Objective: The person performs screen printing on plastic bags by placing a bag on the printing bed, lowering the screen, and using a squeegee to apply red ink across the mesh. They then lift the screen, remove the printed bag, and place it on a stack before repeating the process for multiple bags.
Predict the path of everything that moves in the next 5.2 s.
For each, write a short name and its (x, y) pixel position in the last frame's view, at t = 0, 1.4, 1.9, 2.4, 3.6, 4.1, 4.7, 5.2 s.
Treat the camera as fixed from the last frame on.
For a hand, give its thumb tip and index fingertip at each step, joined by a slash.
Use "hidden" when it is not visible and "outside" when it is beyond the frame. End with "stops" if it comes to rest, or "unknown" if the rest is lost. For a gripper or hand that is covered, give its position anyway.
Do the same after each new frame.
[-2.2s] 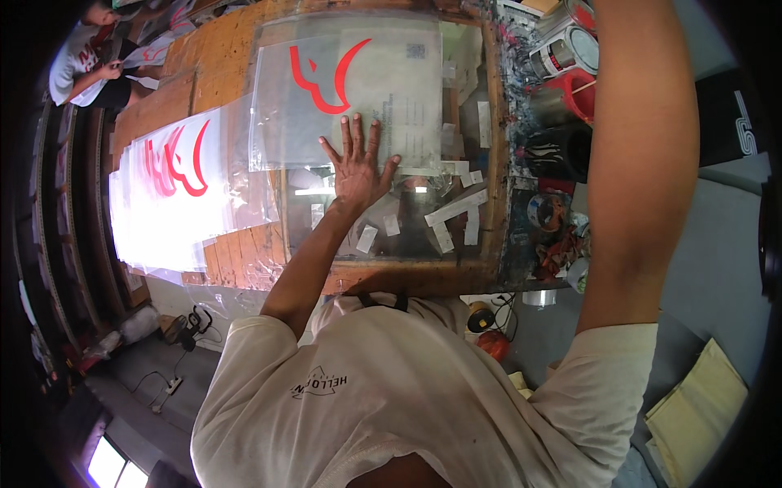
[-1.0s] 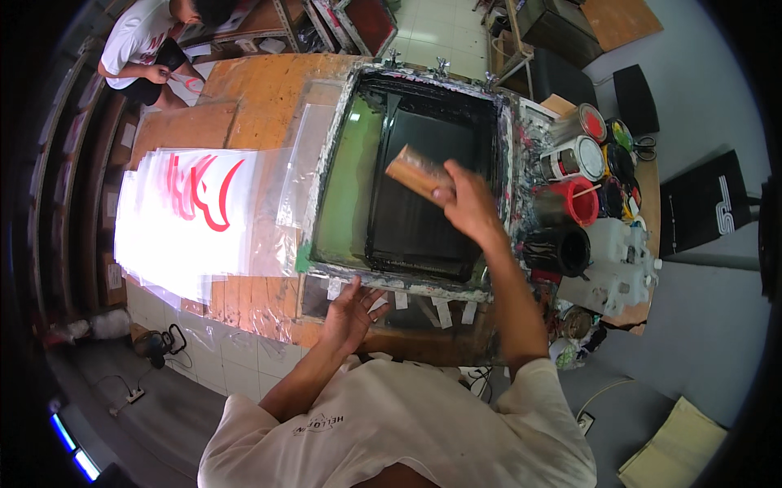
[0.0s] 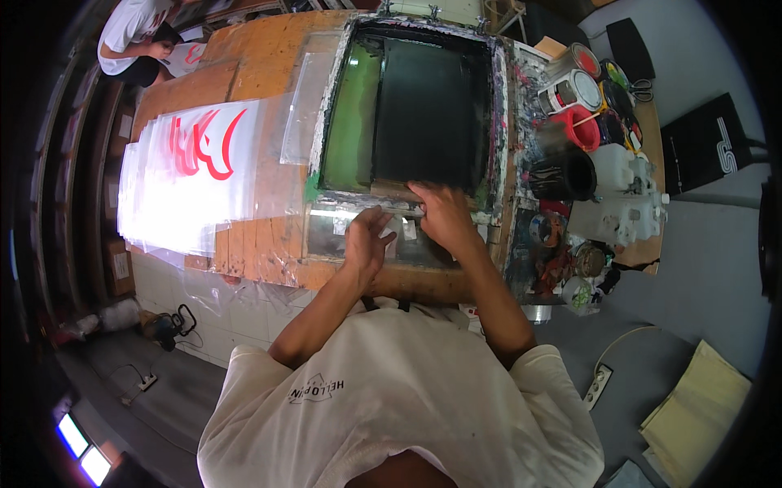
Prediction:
screen printing frame with green mesh: (409, 116) (403, 113) (372, 30) outside hidden hidden (512, 29) (413, 113)
wooden squeegee: (418, 193) (428, 184) (450, 5) hidden hidden hidden hidden (424, 180)
clear plastic bag with red logo: hidden hidden (365, 121) (346, 103) (178, 26) stops
left hand: (371, 210)/(379, 205) (366, 208)/(372, 201) (299, 109)/(295, 117) (253, 122)/(250, 133) (415, 143)/(410, 113) (410, 174)/(403, 139) (418, 168)/(410, 135) (366, 203)/(377, 203)
right hand: (427, 215)/(412, 188) (434, 203)/(424, 176) (454, 9)/(480, 12) outside unknown

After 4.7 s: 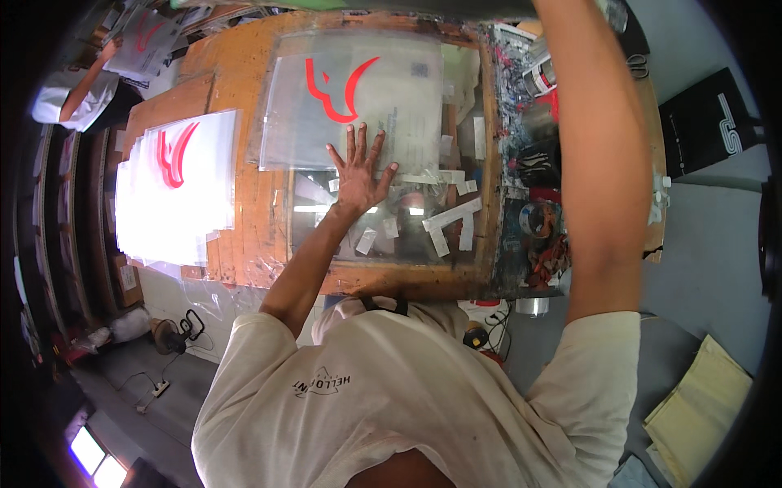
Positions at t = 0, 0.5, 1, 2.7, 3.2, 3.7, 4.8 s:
screen printing frame with green mesh: (452, 6) (381, 108) (383, 108) hidden hidden outside outside
clear plastic bag with red logo: (352, 102) hidden hidden (358, 103) (269, 106) (117, 34) (117, 34)
left hand: (393, 164)/(381, 131) (342, 205)/(356, 203) (347, 217)/(354, 217) (257, 134)/(241, 142) (198, 149)/(194, 157) (197, 210)/(178, 218) (387, 150)/(376, 119)
right hand: outside (403, 186)/(390, 162) (400, 189)/(387, 168) unknown

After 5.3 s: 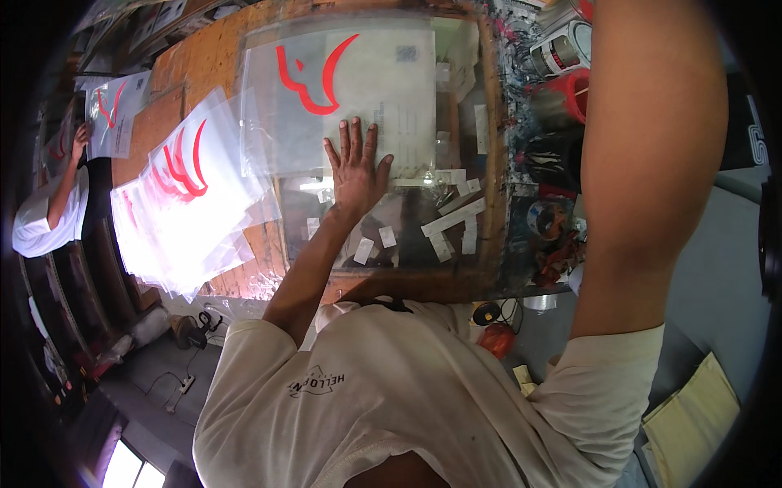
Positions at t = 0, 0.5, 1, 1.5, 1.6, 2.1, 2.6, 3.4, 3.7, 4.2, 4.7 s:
screen printing frame with green mesh: (389, 14) (372, 64) (360, 101) (369, 103) (369, 104) (371, 107) (377, 102) (337, 116) (280, 97) outside outside
wooden squeegee: hidden hidden (387, 143) (386, 29) (390, 61) (394, 195) (387, 94) (382, 196) (348, 70) hidden hidden
clear plastic bag with red logo: (338, 100) (335, 99) hidden hidden hidden hidden hidden hidden (294, 189) (331, 99) (168, 189)
left hand: (387, 158)/(373, 124) (388, 168)/(379, 136) (314, 241)/(334, 212) (344, 230)/(350, 233) (344, 233)/(348, 233) (349, 220)/(358, 212) (345, 228)/(353, 226) (332, 229)/(337, 224) (280, 154)/(295, 162) (255, 119)/(257, 126) (225, 189)/(209, 187)

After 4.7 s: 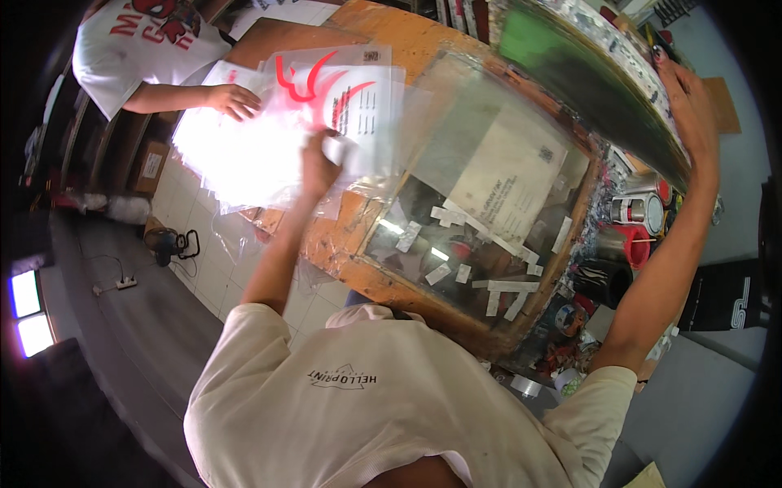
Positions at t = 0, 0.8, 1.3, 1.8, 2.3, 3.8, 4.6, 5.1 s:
screen printing frame with green mesh: (593, 85) (633, 136) (617, 128) (600, 119) (582, 111) (501, 170) (597, 96) (608, 75)
clear plastic bag with red logo: (328, 104) (410, 11) (410, 11) (410, 11) (410, 11) (410, 11) (410, 11) hidden
clear plastic bag with red logo: hidden (523, 155) (582, 177) (576, 186) (566, 198) hidden (518, 153) (408, 115)
left hand: (345, 148)/(334, 135) (496, 198)/(501, 168) (483, 219)/(488, 189) unknown
right hand: (654, 55)/(663, 61) (644, 41)/(662, 107) unknown

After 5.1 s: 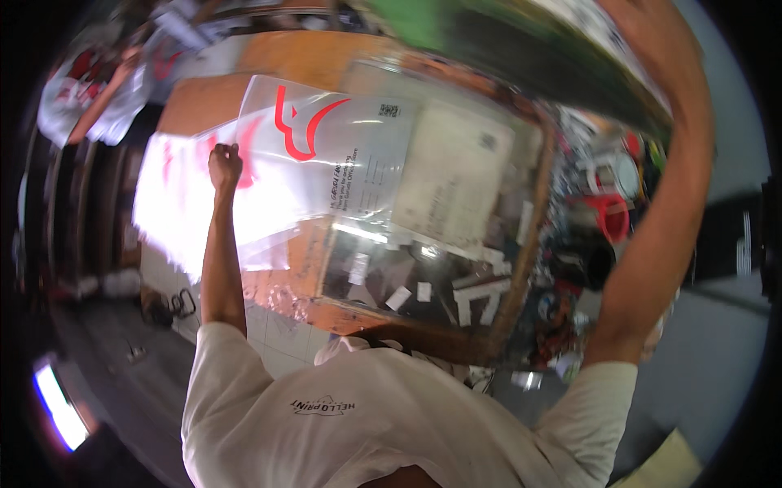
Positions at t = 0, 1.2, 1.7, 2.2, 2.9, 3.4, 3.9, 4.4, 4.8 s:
screen printing frame with green mesh: (532, 49) (579, 118) hidden hidden (452, 170) (448, 173) (452, 177) (455, 172) (445, 174)
wooden squeegee: hidden hidden hidden hidden (488, 156) (478, 151) (445, 260) (463, 170) (466, 151)
clear plastic bag with red logo: (324, 152) (211, 112) (211, 112) (211, 112) (211, 112) (211, 112) (211, 112) hidden hidden
clear plastic bag with red logo: hidden (426, 169) (466, 177) (450, 180) hidden hidden hidden hidden hidden
left hand: (238, 144)/(232, 147) (451, 210)/(456, 181) (442, 227)/(442, 197) (440, 230)/(445, 202) (393, 263)/(399, 266) (394, 274)/(398, 277) (397, 267)/(405, 262) (392, 272)/(400, 266) (392, 275)/(395, 270)
right hand: outside outside/(597, 33) unknown

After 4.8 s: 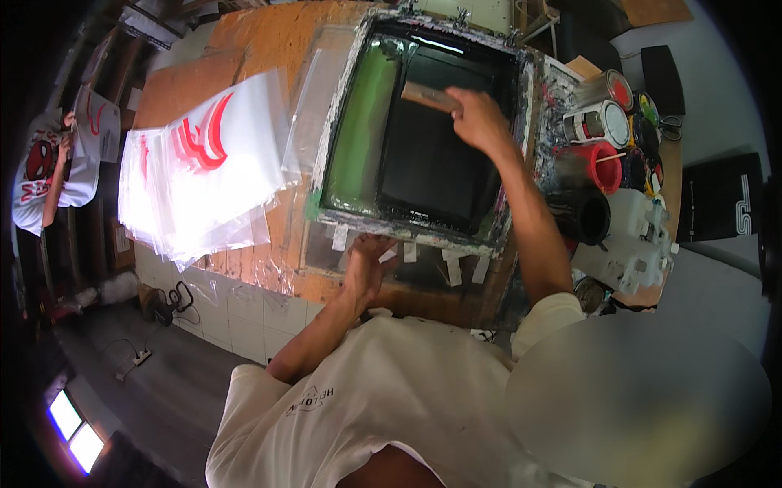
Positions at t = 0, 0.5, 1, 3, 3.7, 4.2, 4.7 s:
screen printing frame with green mesh: (422, 128) (430, 125) outside hidden hidden (555, 61) (448, 65)
wooden squeegee: (442, 102) (449, 195) hidden hidden hidden hidden (484, 29)
clear plastic bag with red logo: hidden hidden (427, 109) hidden (52, 208) stops
left hand: (375, 237)/(378, 232) (380, 227)/(394, 201) (303, 111)/(288, 118) (438, 163)/(438, 129) (424, 190)/(422, 155) (424, 189)/(421, 154) (424, 193)/(407, 147)
right hand: (456, 114)/(446, 95) (441, 213)/(452, 191) outside/(578, 25) unknown

